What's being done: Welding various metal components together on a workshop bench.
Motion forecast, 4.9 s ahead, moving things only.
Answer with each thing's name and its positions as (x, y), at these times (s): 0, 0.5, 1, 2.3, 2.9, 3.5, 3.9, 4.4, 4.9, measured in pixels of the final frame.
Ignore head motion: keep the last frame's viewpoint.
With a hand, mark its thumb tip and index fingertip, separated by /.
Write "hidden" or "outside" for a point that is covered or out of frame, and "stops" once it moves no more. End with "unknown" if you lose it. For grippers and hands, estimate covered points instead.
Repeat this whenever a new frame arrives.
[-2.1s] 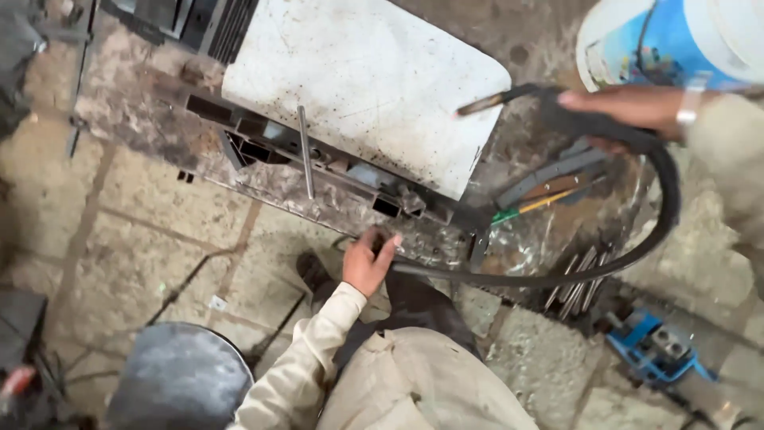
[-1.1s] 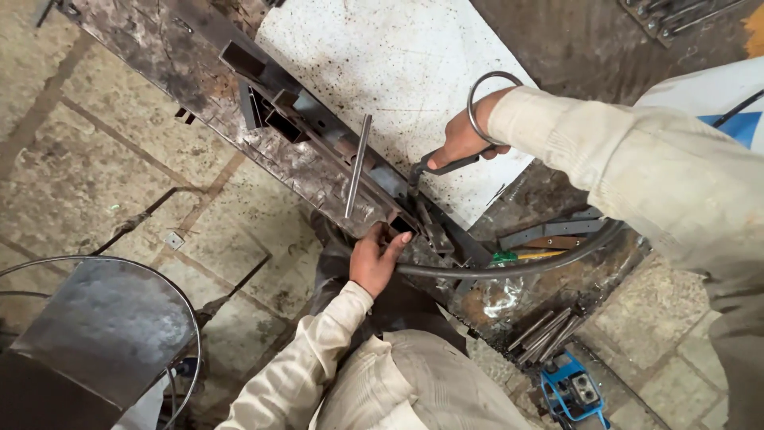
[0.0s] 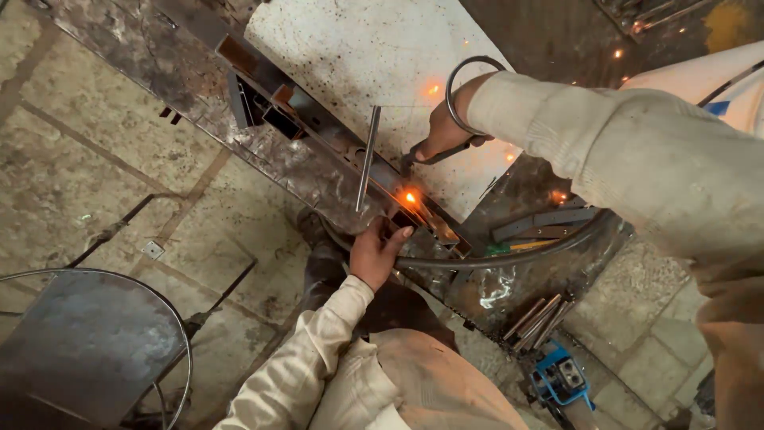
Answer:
black welding torch with cable: (444, 153) (443, 155) (451, 152) (487, 152) (502, 155) (516, 164) (519, 175) (524, 190) (526, 201)
left hand: (409, 229)/(392, 233) (410, 231)/(396, 228) (410, 231)/(393, 232) (410, 232)/(391, 231) (409, 231)/(394, 232) (405, 230)/(393, 223) (408, 229)/(396, 225) (395, 229)/(376, 242) (404, 226)/(396, 222)
right hand: (418, 161)/(462, 149) (419, 163)/(466, 156) (426, 158)/(475, 156) (461, 151)/(510, 154) (479, 151)/(522, 162) (497, 157)/(532, 174) (503, 165)/(530, 189) (511, 181)/(536, 202) (515, 193)/(533, 214)

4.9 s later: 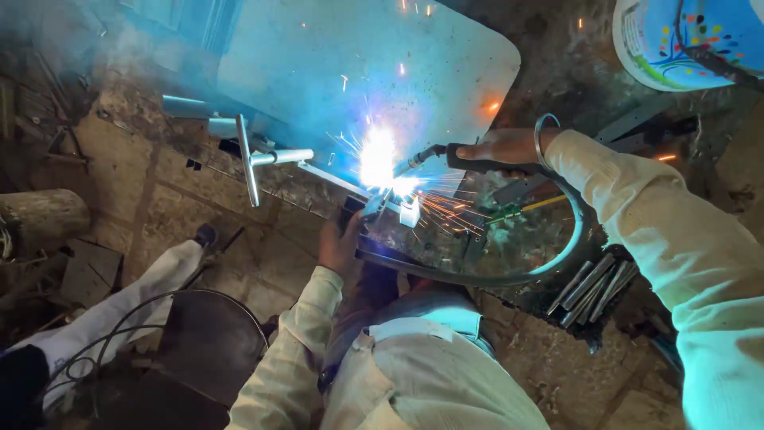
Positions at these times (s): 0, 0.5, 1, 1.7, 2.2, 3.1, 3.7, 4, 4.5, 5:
black welding torch with cable: (480, 160) (487, 167) (487, 178) (485, 188) (483, 192) (480, 201) (477, 204) (480, 203) (474, 216) (460, 211)
left hand: (361, 214)/(360, 211) (358, 215)/(356, 209) (355, 220)/(355, 218) (357, 219)/(353, 228) (354, 215)/(350, 210) (357, 212)/(353, 215) (361, 212)/(357, 218) (360, 212)/(361, 213) (363, 210)/(359, 220) (365, 208)/(360, 212)
right hand: (459, 154)/(497, 172) (471, 156)/(494, 181) (471, 169)/(500, 194) (474, 182)/(502, 204) (472, 187)/(487, 207) (471, 200)/(485, 217) (473, 201)/(486, 220) (475, 202)/(490, 222) (472, 211)/(475, 224) (470, 214)/(476, 228)

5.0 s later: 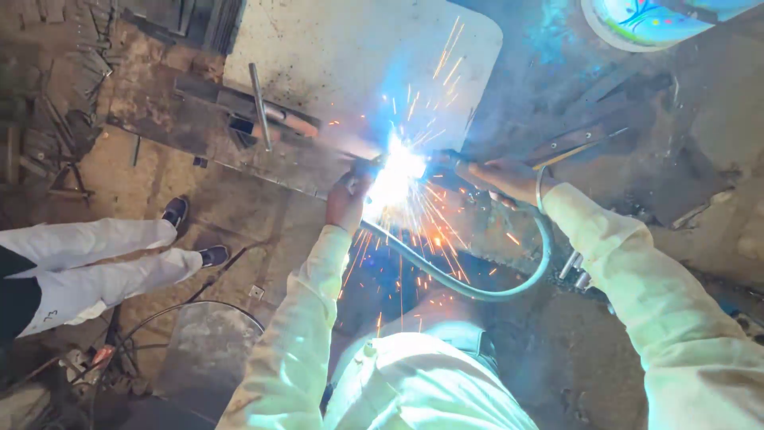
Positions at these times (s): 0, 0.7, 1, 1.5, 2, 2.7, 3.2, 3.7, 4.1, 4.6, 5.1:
black welding torch with cable: (463, 170) (468, 175) (464, 177) (477, 181) (561, 198) (441, 279) (413, 248) (412, 232) stops
left hand: (371, 176)/(366, 185) (372, 180)/(370, 183) (373, 177)/(371, 180) (380, 181)/(383, 175) (382, 177)/(374, 186) (375, 246)/(370, 244) (398, 241)/(376, 220) (399, 233)/(382, 223) (402, 235)/(377, 234) (400, 236)/(378, 218) (402, 234)/(375, 233)
right hand: (473, 168)/(480, 186) (473, 174)/(486, 195) (475, 173)/(481, 194) (481, 171)/(481, 198) (578, 190)/(553, 220) (444, 291)/(437, 288) (411, 261)/(417, 258) (409, 244)/(417, 244) (411, 243)/(416, 247) (410, 245)/(420, 242) (410, 244)/(411, 248)

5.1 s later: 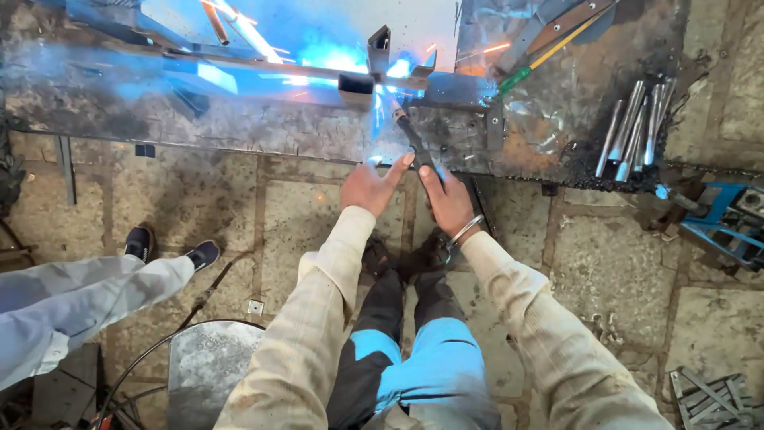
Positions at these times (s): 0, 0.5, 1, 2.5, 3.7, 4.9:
black welding torch with cable: (421, 155) (422, 154) (424, 153) (424, 151) (434, 157) (655, 137)
left hand: (411, 161)/(375, 177) (412, 160)/(381, 170) (414, 160)/(385, 169) (418, 159)/(382, 166) (427, 163)/(390, 171) (408, 265)/(405, 254)
right hand: (424, 169)/(424, 179) (425, 170)/(423, 179) (427, 170)/(427, 189) (431, 168)/(429, 181) (441, 165)/(431, 181) (747, 157)/(620, 145)

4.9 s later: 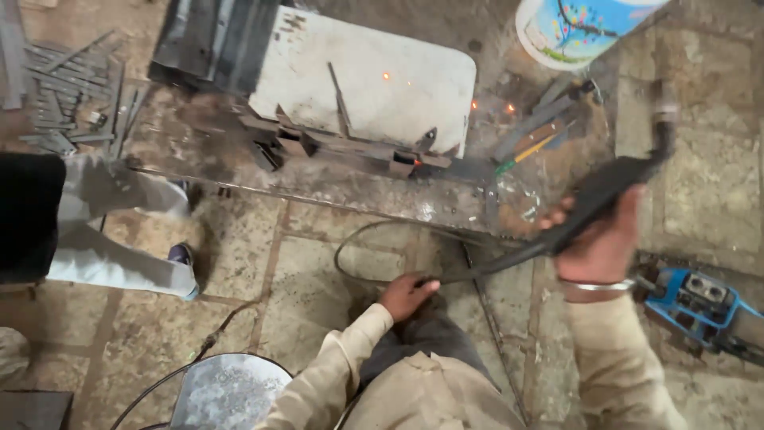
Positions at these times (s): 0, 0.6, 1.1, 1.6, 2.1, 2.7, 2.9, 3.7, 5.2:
black welding torch with cable: (603, 193) (508, 65) (266, 30) (222, 66) (236, 64) (238, 50) stops
short flat steel bar: hidden hidden hidden hidden hidden hidden hidden (497, 171) (241, 152)
left hand: (435, 286)/(428, 283) (383, 216)/(369, 207) (219, 118)/(222, 120) (205, 127)/(212, 142) (206, 140)/(185, 131) (194, 151)/(172, 145) (204, 146)/(182, 138) (213, 70)/(211, 63) (284, 123)/(296, 116)
right hand: (644, 194)/(582, 191) (541, 33)/(489, 44) (252, 15)/(263, 18) (311, 170)/(314, 169) (542, 207)/(551, 209) (544, 207)/(577, 212) (550, 219)/(582, 222) (501, 169)/(511, 173) (234, 157)/(250, 149)

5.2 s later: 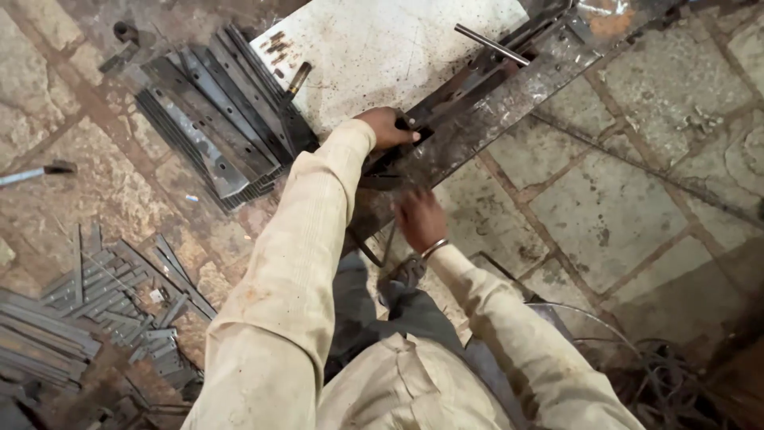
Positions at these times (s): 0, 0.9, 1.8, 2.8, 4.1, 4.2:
black welding torch with cable: (291, 122) (291, 122) (291, 122) (288, 98) (374, 237) (375, 229)
short flat steel bar: (400, 197) (440, 193) (408, 121) (420, 132) (432, 128) (433, 129)
right hand: (399, 207)/(404, 188) (441, 206)/(458, 193) (418, 130)/(399, 112) (293, 178)/(307, 169) (373, 244)/(370, 242) (378, 232)/(368, 238)

